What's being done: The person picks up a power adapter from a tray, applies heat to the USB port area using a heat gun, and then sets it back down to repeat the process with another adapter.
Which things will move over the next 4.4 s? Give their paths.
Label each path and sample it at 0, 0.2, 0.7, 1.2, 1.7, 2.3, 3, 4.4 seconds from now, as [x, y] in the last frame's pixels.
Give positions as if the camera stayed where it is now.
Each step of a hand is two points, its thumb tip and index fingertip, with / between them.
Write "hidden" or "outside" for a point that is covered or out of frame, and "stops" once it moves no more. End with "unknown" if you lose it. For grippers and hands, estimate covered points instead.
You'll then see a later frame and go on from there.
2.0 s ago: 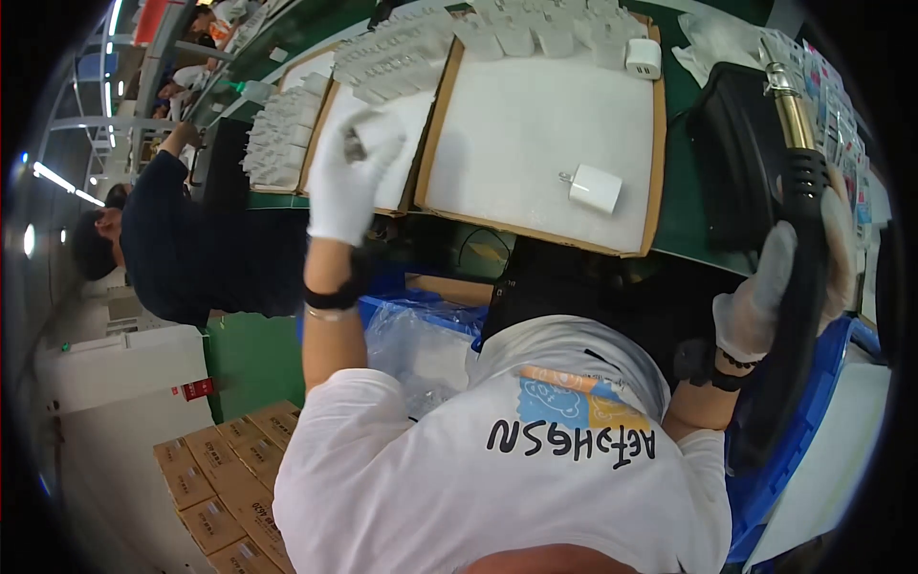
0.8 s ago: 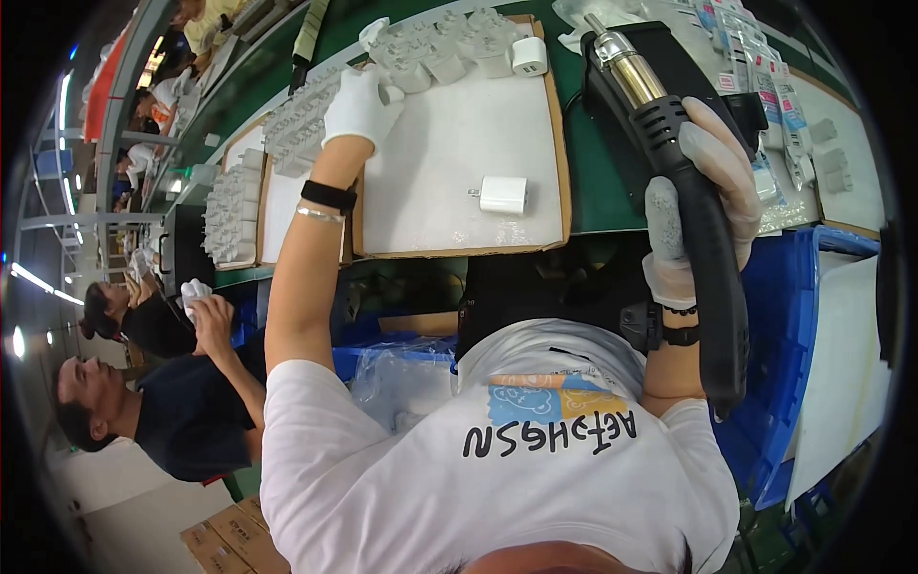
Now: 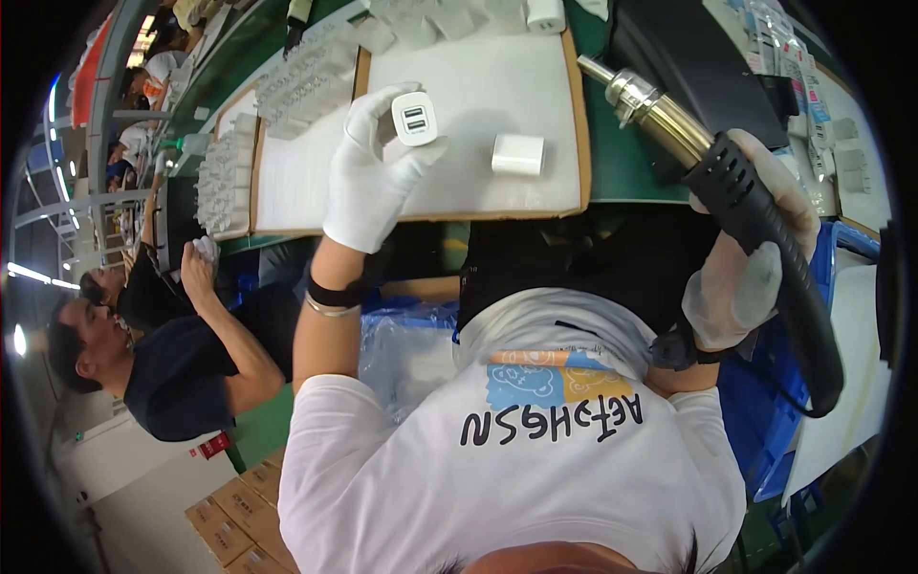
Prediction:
black heat gun with metal nozzle: [746, 204] [723, 210] [661, 250] [650, 234] [645, 230] [638, 228] [630, 226] [624, 243]
white USB power adapter: [413, 119] [445, 172] [467, 192] [473, 189] [477, 188] [467, 187] [462, 189] [440, 190]
left hand: [442, 150]/[412, 100] [479, 195]/[446, 138] [491, 214]/[461, 158] [489, 215]/[460, 157] [487, 216]/[456, 155] [477, 217]/[449, 155] [476, 216]/[450, 156] [475, 193]/[444, 159]
right hand: [771, 253]/[756, 152] [759, 259]/[727, 157] [681, 297]/[671, 219] [660, 267]/[652, 200] [660, 265]/[644, 196] unknown

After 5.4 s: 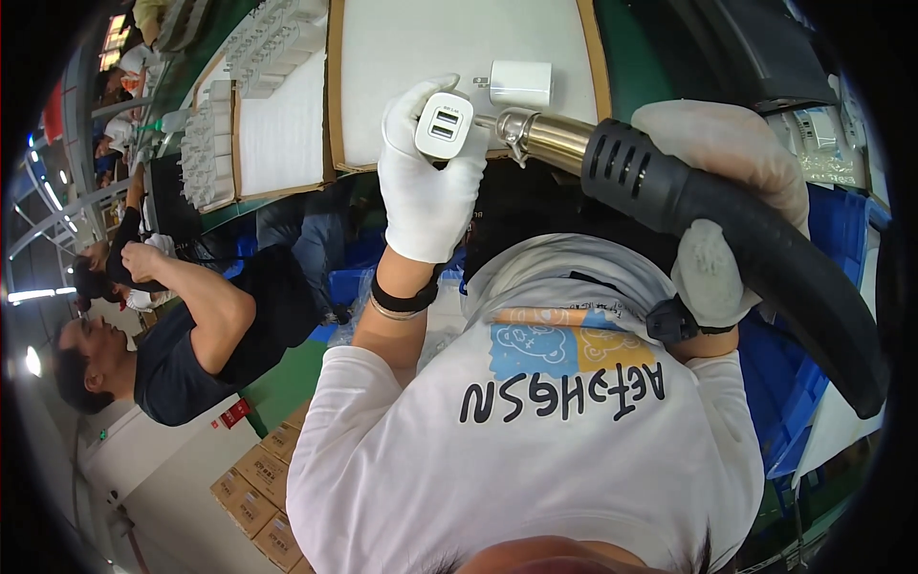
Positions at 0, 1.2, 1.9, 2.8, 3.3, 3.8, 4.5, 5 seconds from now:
black heat gun with metal nozzle: [677, 195] [655, 211] [688, 220] [667, 195] [655, 182] [675, 167] [665, 162] [628, 176]
left hand: [480, 136]/[445, 90] [468, 134]/[437, 83] [379, 96]/[459, 75] [383, 99]/[463, 88] stops
right hand: [675, 280]/[668, 158] [675, 277]/[661, 151] [714, 277]/[697, 164] unknown

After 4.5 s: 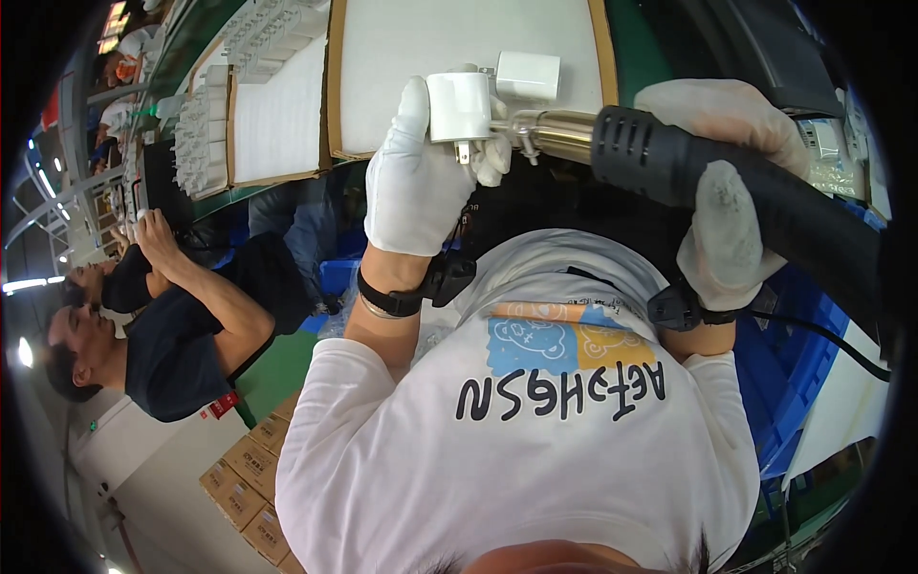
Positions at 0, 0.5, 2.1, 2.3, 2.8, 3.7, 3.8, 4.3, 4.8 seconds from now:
black heat gun with metal nozzle: [688, 168] [650, 179] [674, 182] [683, 191] [709, 221] [732, 234] [759, 243] [727, 254] [718, 257]
white USB power adapter: [459, 108] [461, 109] [465, 115] [469, 118] [484, 118] [488, 123] [480, 119] [484, 114] [489, 121]
left hand: [392, 85]/[478, 83] [393, 89]/[471, 80] [403, 90]/[487, 85] [405, 93]/[485, 87] [420, 92]/[494, 86] [431, 99]/[496, 83] [455, 102]/[480, 75] [528, 142]/[415, 54] [529, 154]/[414, 55]
right hand: [698, 207]/[672, 128] [673, 222]/[653, 136] [683, 214]/[667, 138] [688, 235]/[675, 148] [719, 246]/[697, 168] [752, 279]/[730, 177] [776, 276]/[755, 181] [736, 281]/[733, 190] [721, 307]/[718, 198]

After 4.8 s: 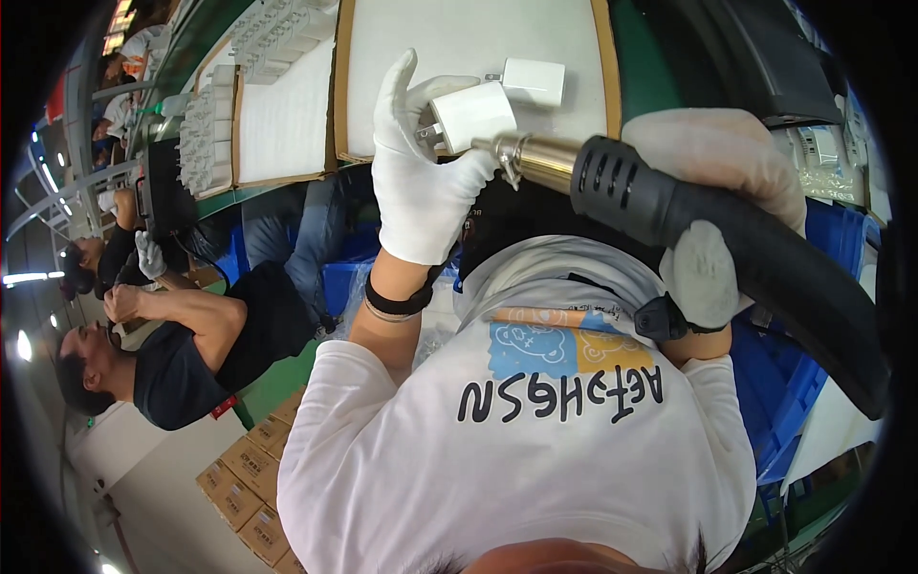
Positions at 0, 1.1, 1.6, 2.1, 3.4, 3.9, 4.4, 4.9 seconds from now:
black heat gun with metal nozzle: [670, 212] [653, 176] [660, 184] [637, 155] [645, 189] [799, 162] [810, 72] [820, 100]
white USB power adapter: [472, 118] [468, 118] [464, 114] [461, 110] [456, 111] [336, 109] [245, 89] hidden
right hand: [677, 257]/[667, 162] [658, 233]/[647, 122] [668, 243]/[647, 147] [634, 212]/[636, 109] [656, 224]/[648, 138] [833, 241]/[831, 138] unknown

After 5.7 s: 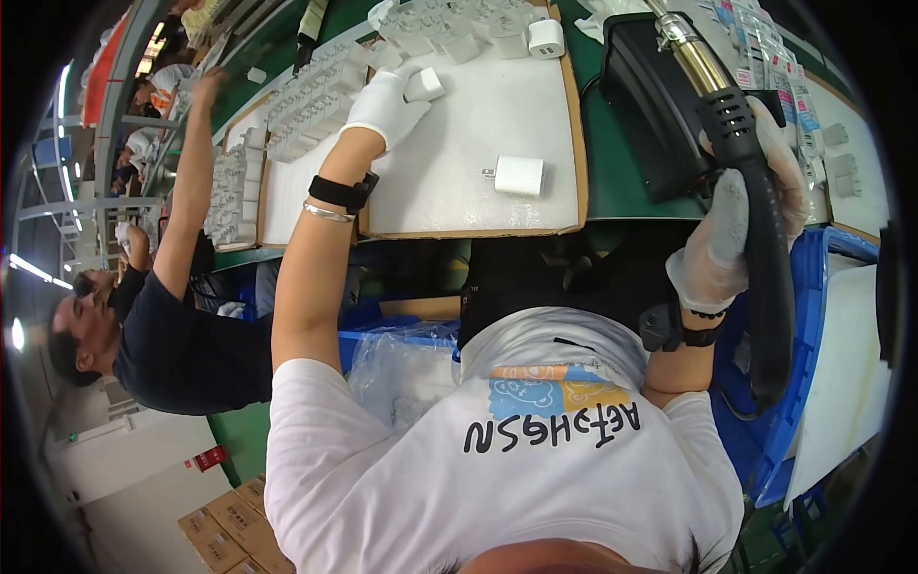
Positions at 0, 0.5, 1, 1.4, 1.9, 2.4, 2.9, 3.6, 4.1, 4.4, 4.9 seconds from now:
black heat gun with metal nozzle: [746, 165] [717, 211] [687, 211] [650, 239] [650, 227] [631, 220] [630, 221] [633, 232] [636, 241] [665, 219] [688, 248]
white USB power adapter: [423, 86] [435, 187] [453, 212] [465, 215] [463, 213] [461, 213] [463, 214] [461, 215] [441, 212] [465, 197] [474, 224]
left hand: [427, 103]/[412, 67] [467, 220]/[455, 166] [495, 234]/[465, 180] [499, 240]/[471, 184] [492, 238]/[463, 183] [491, 238]/[462, 184] [492, 238]/[464, 183] [491, 239]/[466, 184] [488, 227]/[447, 182] [489, 214]/[453, 185] [507, 222]/[482, 195]
right hand: [730, 184]/[771, 144] [743, 240]/[726, 169] [728, 239]/[699, 172] [694, 268]/[667, 213] [684, 261]/[663, 210] [671, 238]/[652, 193] [667, 233]/[659, 192] unknown

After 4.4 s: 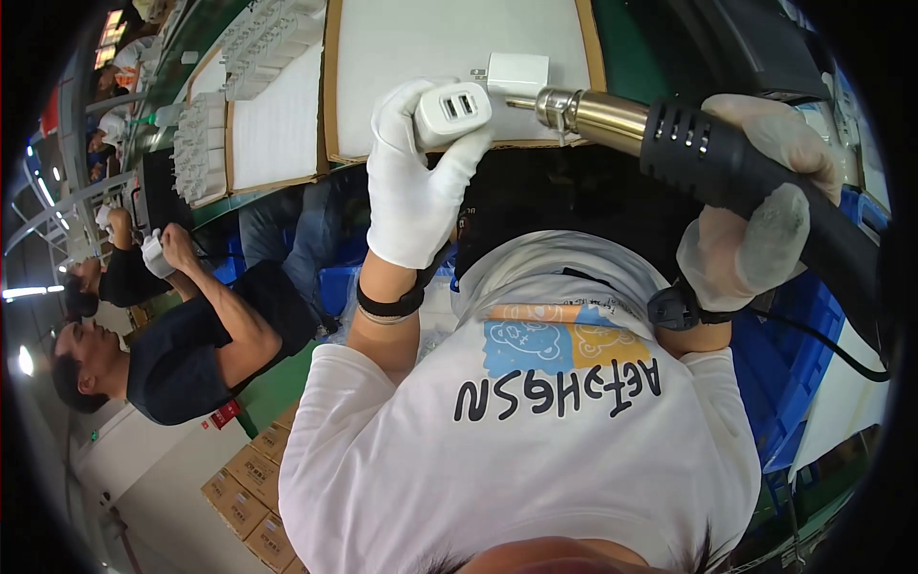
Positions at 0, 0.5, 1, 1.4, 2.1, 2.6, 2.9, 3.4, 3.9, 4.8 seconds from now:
black heat gun with metal nozzle: [734, 166] [763, 215] [768, 226] [761, 229] [742, 181] [729, 170] [713, 157] [732, 172] [701, 159] [682, 147]
white USB power adapter: [453, 112] [466, 145] [479, 154] [475, 150] [467, 144] [467, 144] [462, 141] [441, 133] [433, 122] [434, 120]
left hand: [485, 131]/[437, 97] [510, 141]/[475, 108] [521, 153]/[491, 119] unknown
right hand: [788, 215]/[752, 144] [800, 273]/[783, 175] [802, 291]/[801, 203] [791, 287]/[800, 209] [773, 234]/[775, 158] [737, 212]/[761, 139] [731, 197]/[765, 125] [766, 222]/[758, 148] [732, 197]/[742, 118] [691, 187]/[727, 108]

